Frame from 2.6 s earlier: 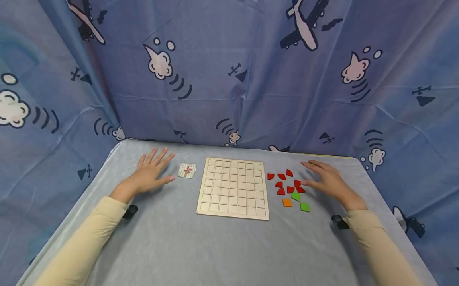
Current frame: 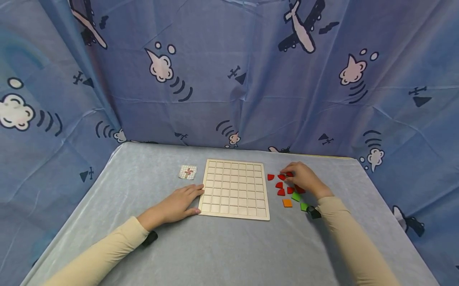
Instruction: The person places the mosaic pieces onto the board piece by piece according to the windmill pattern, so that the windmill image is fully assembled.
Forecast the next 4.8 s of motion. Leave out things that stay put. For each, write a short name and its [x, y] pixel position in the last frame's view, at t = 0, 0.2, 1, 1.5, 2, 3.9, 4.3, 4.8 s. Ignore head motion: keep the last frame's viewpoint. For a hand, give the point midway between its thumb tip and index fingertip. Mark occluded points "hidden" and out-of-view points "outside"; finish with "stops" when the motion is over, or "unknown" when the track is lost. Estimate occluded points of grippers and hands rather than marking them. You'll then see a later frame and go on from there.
red quarter-circle mosaic piece: [282, 177] [281, 177] [282, 175] [277, 174] [275, 172] [272, 169] [265, 169] [254, 170]
right hand: [290, 176] [290, 176] [290, 176] [287, 175] [286, 171] [281, 169] [273, 168] [263, 170]

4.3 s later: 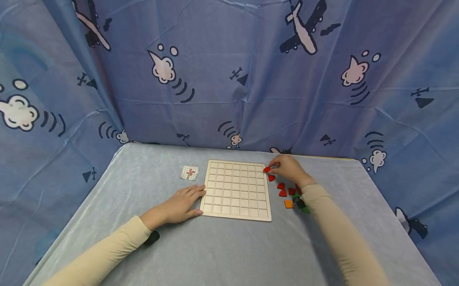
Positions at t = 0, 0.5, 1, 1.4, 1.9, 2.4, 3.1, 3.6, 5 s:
red quarter-circle mosaic piece: [267, 170] [256, 171] [248, 170] [242, 171] [238, 172] stops
right hand: [275, 169] [265, 170] [256, 169] [251, 170] [247, 171] [246, 172] [246, 172] [246, 173] [254, 170]

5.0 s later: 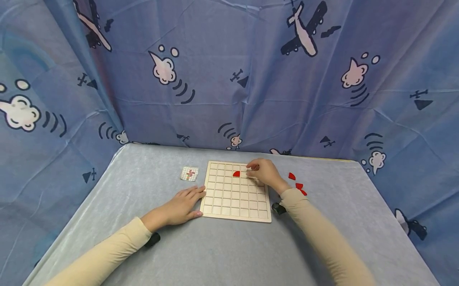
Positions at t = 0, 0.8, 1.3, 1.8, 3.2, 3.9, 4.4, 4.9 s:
red quarter-circle mosaic piece: [282, 187] [282, 187] [282, 187] [282, 187] [280, 186] [279, 184] [269, 182] [252, 180]
right hand: [254, 171] [287, 170] [285, 176] [288, 182] [286, 185] [285, 184] [274, 183] [258, 179]

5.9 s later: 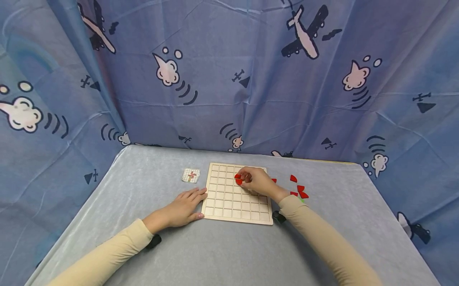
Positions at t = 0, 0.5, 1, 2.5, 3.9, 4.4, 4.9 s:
right hand: [247, 180] [248, 182] [250, 182] [267, 176] [283, 182] stops

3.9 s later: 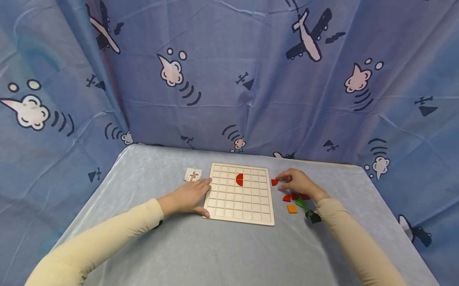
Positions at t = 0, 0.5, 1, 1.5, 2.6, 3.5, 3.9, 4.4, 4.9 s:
red quarter-circle mosaic piece: [287, 199] [287, 199] [287, 199] [287, 199] [287, 198] [286, 196] [277, 190] [263, 184] [254, 183]
right hand: [284, 183] [284, 183] [285, 184] [283, 182] [295, 197] [294, 196] [285, 190] [271, 184] [262, 182]

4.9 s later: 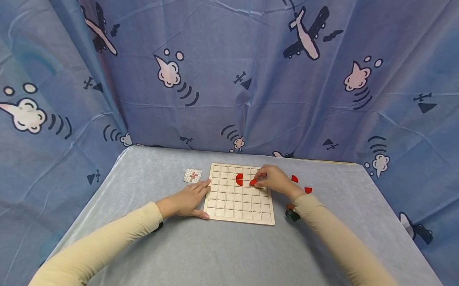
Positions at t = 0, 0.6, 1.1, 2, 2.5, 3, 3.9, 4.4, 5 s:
right hand: [262, 182] [257, 183] [256, 182] [262, 178] [283, 174] [297, 176] [301, 177] stops

